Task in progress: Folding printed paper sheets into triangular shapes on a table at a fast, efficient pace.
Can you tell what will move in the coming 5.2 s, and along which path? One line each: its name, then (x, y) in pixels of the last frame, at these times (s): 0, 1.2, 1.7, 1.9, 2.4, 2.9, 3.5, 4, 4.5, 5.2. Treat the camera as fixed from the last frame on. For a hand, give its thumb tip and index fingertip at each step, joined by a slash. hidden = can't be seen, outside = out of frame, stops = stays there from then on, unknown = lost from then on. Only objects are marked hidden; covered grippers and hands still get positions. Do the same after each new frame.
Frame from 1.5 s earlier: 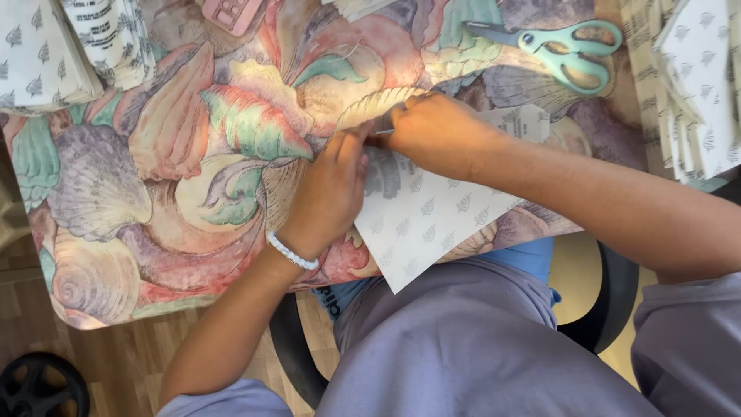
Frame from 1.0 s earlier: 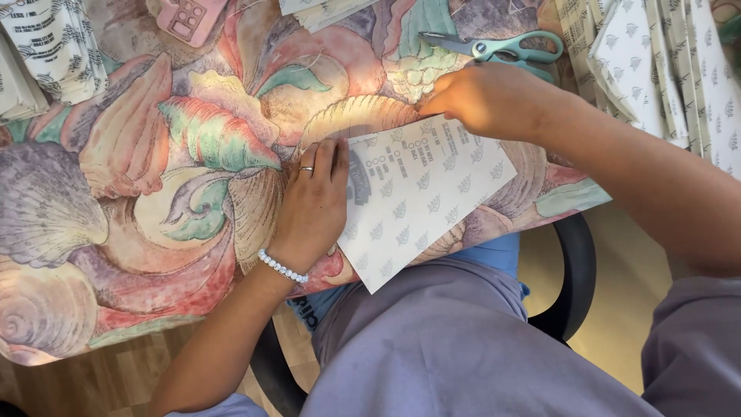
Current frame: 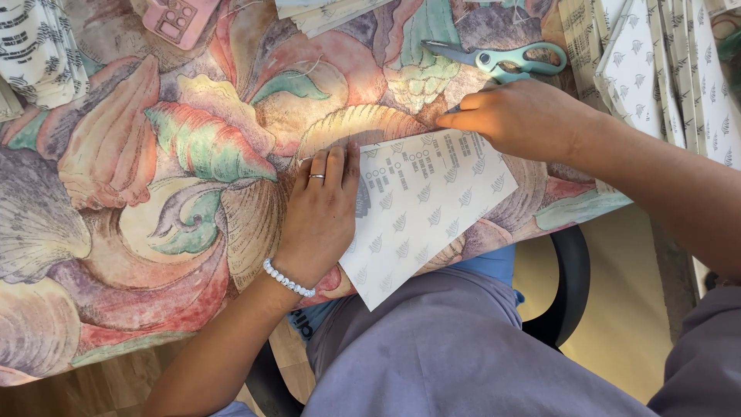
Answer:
printed white paper sheet: (415, 203) (411, 202) (414, 200) (412, 203) (417, 197) (406, 194) (404, 201) (402, 207) (403, 194) (421, 188)
left hand: (338, 187)/(353, 146) (359, 184)/(379, 141) (369, 185)/(382, 143) (369, 186)/(382, 144) (375, 178)/(394, 141) (350, 182)/(365, 150) (343, 185)/(359, 149) (359, 183)/(375, 145) (345, 184)/(359, 149) (413, 155)/(399, 119)
right hand: (479, 120)/(454, 130) (472, 146)/(463, 138) (472, 141)/(460, 123) (475, 147)/(461, 127) (477, 143)/(475, 132) (474, 137)/(465, 135) (435, 152)/(426, 138) (398, 157)/(395, 151) (460, 144)/(451, 133) (477, 138)/(463, 128)

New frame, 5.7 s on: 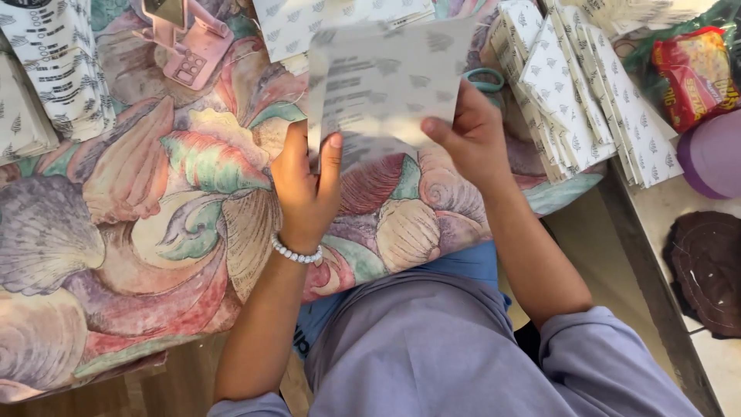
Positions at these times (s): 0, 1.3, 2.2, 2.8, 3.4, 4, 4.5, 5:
printed white paper sheet: (384, 90) (382, 173) (400, 179) (390, 181) stops
left hand: (334, 137)/(327, 135) (296, 181)/(295, 174) (323, 234)/(324, 217) (319, 226)/(317, 223) (319, 223)/(324, 207) (318, 227)/(327, 214) (322, 224)/(327, 214) (327, 229)/(343, 210)
right hand: (426, 124)/(426, 80) (402, 127)/(399, 135) (357, 244)/(346, 233) (349, 215)/(349, 218) (361, 214)/(360, 218) (402, 204)/(399, 209) (420, 205)/(418, 207) (385, 211)/(392, 214)

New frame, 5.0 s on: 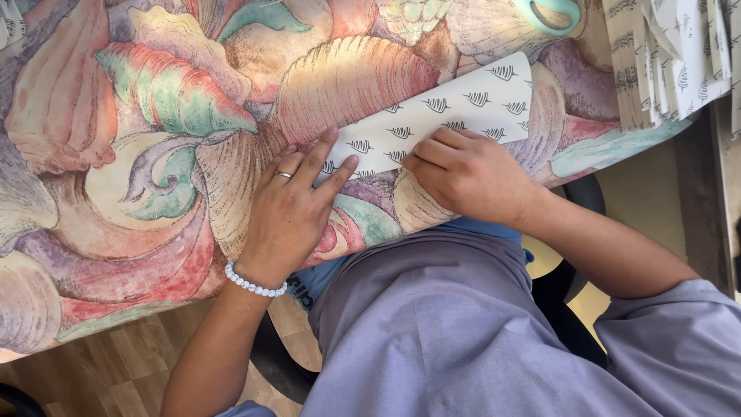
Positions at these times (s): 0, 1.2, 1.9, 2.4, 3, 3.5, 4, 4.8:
printed white paper sheet: (423, 125) (414, 125) (428, 120) (430, 121) (430, 117) (427, 118) (431, 128) (454, 209)
left hand: (335, 183)/(355, 159) (333, 194)/(384, 161) (356, 173)/(380, 164) (369, 168)/(393, 150) (367, 181)/(416, 143) (356, 170)/(383, 144) (364, 155)/(351, 154) (426, 217)/(425, 215)
right hand: (410, 165)/(419, 168) (458, 100)/(481, 118) (491, 140)/(475, 143) (471, 144)/(466, 117) (486, 57)/(536, 98) (471, 144)/(466, 147) (454, 153)/(452, 145) (440, 255)/(474, 175)

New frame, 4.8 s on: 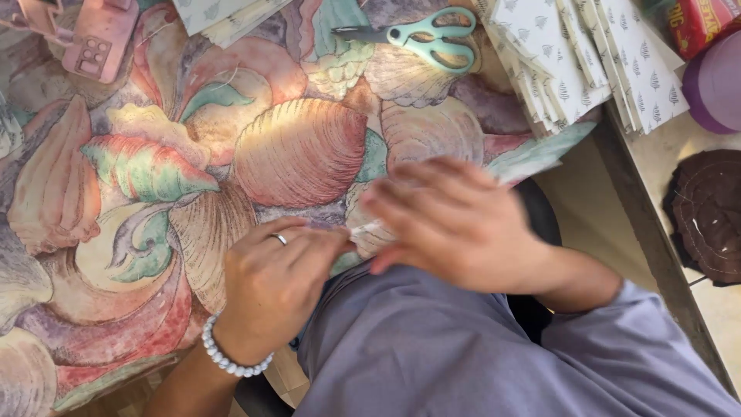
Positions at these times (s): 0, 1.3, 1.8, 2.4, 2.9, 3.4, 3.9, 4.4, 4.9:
printed white paper sheet: (365, 229) (226, 1) hidden hidden hidden hidden hidden hidden hidden
printed white paper sheet: hidden outside outside outside outside outside (146, 104) (280, 137) (311, 123)
left hand: (342, 239)/(345, 238) (216, 18)/outside (227, 23)/(216, 13) (209, 13)/(209, 9) outside outside (89, 161)/(112, 171) (190, 179)/(186, 174) (212, 187)/(210, 175)
right hand: (362, 270)/(367, 199) (235, 12)/outside outside outside outside outside outside (359, 118)/(367, 41) (380, 124)/(400, 54)

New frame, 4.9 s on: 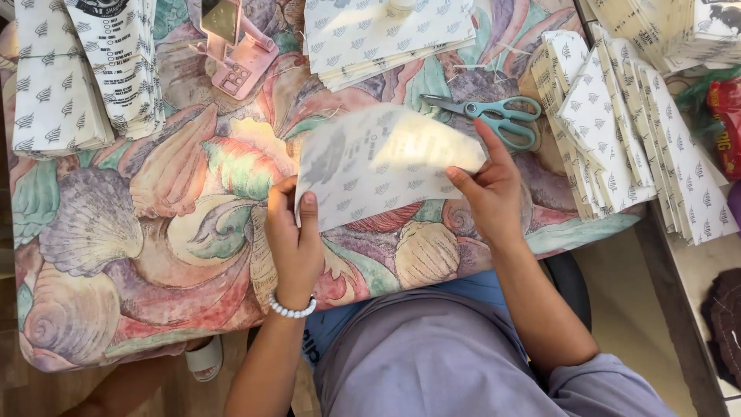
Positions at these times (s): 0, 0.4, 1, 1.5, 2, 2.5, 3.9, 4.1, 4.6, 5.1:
printed white paper sheet: (384, 162) (376, 171) (384, 173) (386, 168) (392, 183) (376, 172) (400, 234) (399, 220) (403, 225) (399, 239)
left hand: (305, 194)/(303, 184) (283, 199)/(293, 194) (291, 208)/(300, 200) (295, 200)/(310, 204) (302, 198)/(314, 198) (304, 202)/(315, 199) (331, 187)/(331, 185) (329, 183)/(331, 186) (327, 191)/(329, 190) (329, 197)/(330, 194)
right hand: (445, 175)/(475, 124) (461, 175)/(500, 131) (460, 170)/(489, 132) (440, 173)/(463, 145) (441, 184)/(459, 163) (404, 146)/(410, 122) (374, 177)/(385, 178) (388, 176)/(394, 180) (392, 182)/(373, 179) (390, 189)/(362, 185)

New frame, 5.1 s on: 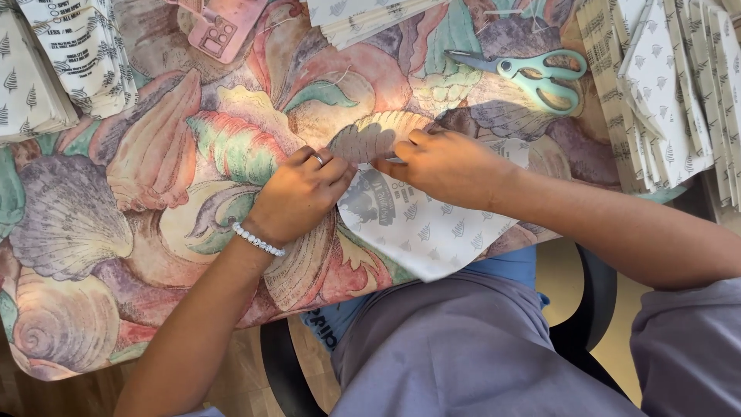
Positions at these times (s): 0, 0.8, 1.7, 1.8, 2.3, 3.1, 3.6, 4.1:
printed white paper sheet: (423, 218) (433, 227) (435, 218) (434, 217) (431, 219) (438, 214) stops
left hand: (348, 177)/(347, 173) (364, 189)/(373, 164) (367, 199)/(379, 158) (366, 201)/(382, 159) (367, 201)/(389, 165) (392, 190)/(414, 153) (397, 188)/(420, 156) (392, 191)/(416, 161)
right hand: (417, 165)/(384, 162) (424, 161)/(403, 168) (496, 153)/(454, 149) (492, 157)/(450, 151) (486, 157)/(454, 153) (499, 162)/(503, 157) (493, 161)/(469, 149) (493, 158)/(462, 147)

